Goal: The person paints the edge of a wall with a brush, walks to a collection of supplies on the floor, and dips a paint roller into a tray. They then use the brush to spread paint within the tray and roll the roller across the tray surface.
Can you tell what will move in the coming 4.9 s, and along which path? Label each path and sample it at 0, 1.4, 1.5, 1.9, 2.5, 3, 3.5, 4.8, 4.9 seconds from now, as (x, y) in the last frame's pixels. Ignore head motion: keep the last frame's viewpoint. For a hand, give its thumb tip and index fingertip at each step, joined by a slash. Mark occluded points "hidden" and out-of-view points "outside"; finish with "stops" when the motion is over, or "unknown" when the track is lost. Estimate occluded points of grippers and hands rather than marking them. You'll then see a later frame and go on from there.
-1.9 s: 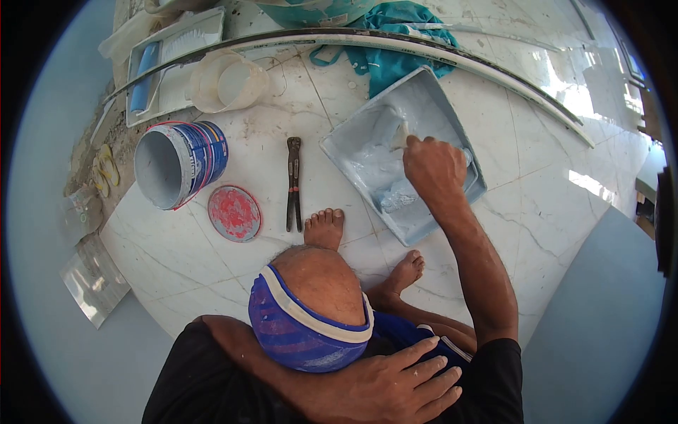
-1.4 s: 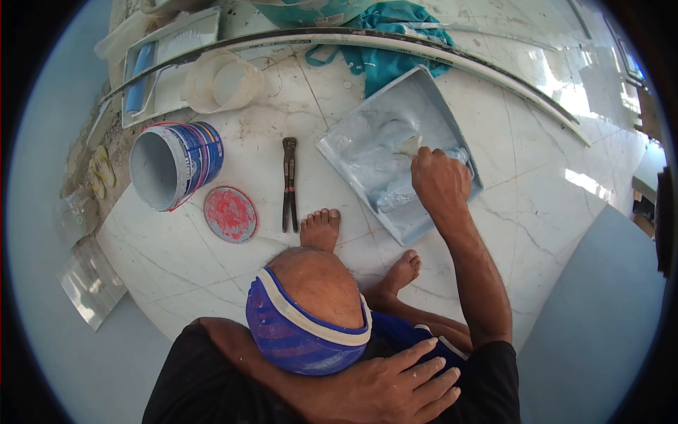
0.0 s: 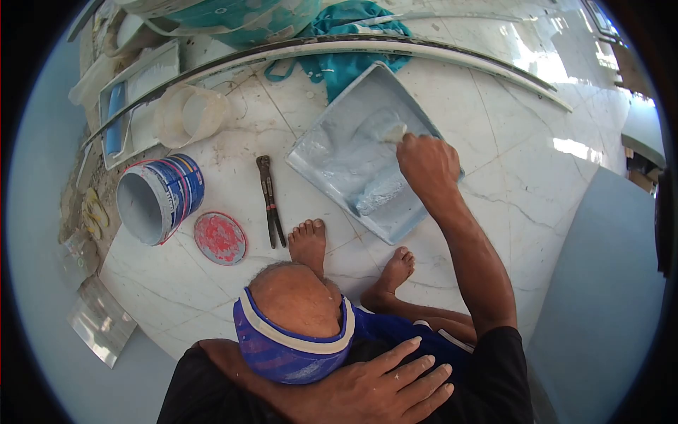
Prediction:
paint brush: (396, 134) (394, 126) (384, 147) (402, 130) (383, 153) (411, 139) (380, 163) (384, 179) (360, 173)
right hand: (403, 150)/(407, 156) (402, 140)/(406, 145) (405, 146)/(407, 152) (410, 145)/(415, 154) (405, 160)/(415, 167) (415, 154)/(429, 161) (395, 168)/(409, 174) (403, 186)/(400, 180) (387, 186)/(386, 181)

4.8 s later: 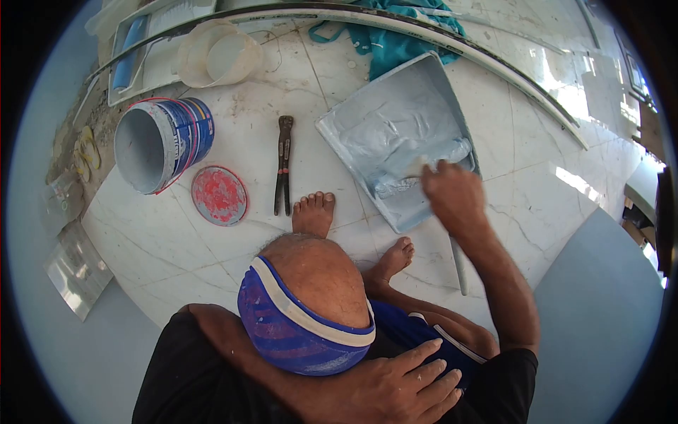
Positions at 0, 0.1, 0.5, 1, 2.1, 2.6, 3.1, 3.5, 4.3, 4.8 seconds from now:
paint brush: (416, 167) (395, 156) (396, 145) (418, 144) (394, 141) (420, 121) (453, 137) (455, 131) (442, 116) (448, 121)
left hand: (419, 414)/(454, 392) (421, 414)/(455, 391) (423, 411)/(457, 390) (421, 408)/(453, 387) (427, 420)/(462, 389) (421, 421)/(460, 391) outside/(460, 393) (421, 423)/(461, 392) (429, 420)/(464, 385) (428, 415)/(465, 382)
right hand: (434, 179)/(432, 172) (420, 176)/(419, 170) (417, 166)/(418, 160) (430, 169)/(430, 159) (415, 151)/(416, 146) (419, 144)/(420, 139) (457, 156)/(460, 153) (459, 158)/(460, 147) (454, 144)/(457, 138) (458, 141)/(459, 137)

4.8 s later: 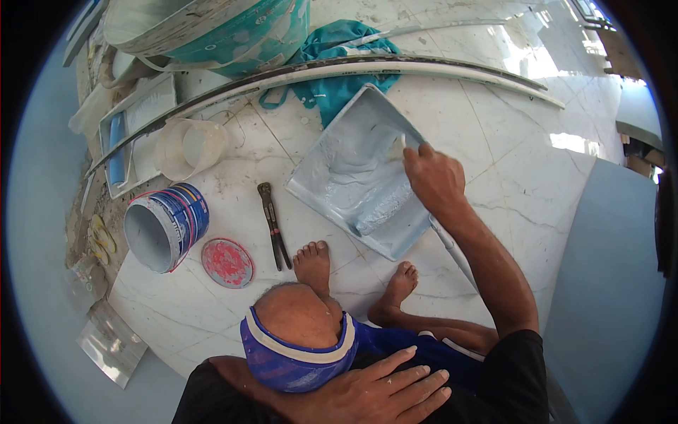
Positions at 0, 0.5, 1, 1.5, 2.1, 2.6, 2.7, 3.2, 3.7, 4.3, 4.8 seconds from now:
paint brush: (398, 146) (387, 130) (384, 132) (387, 133) (351, 142) (361, 147) (361, 134) (387, 134) (376, 143) (402, 152) (391, 183)
right hand: (413, 162)/(414, 157) (402, 145)/(398, 141) (403, 143)/(401, 143) (398, 142)/(402, 140) (369, 151)/(370, 150) (383, 150)/(386, 150) (382, 144)/(385, 144) (395, 145)/(397, 144) (392, 151)/(397, 151) (405, 172)/(415, 173) (406, 197)/(415, 196)

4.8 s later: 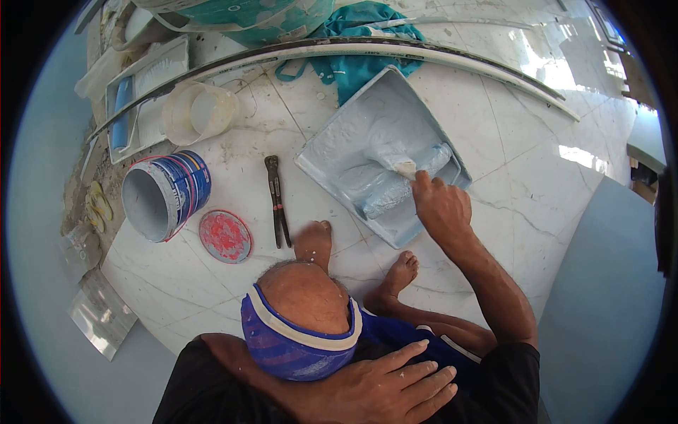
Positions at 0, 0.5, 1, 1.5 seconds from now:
paint brush: (405, 167) (383, 203) (375, 216) (375, 216)
left hand: outside/(452, 392) (423, 411)/(446, 366) (382, 403)/(370, 370) outside
right hand: (419, 184)/(428, 183) (395, 230)/(400, 206) (401, 291)/(422, 262) outside

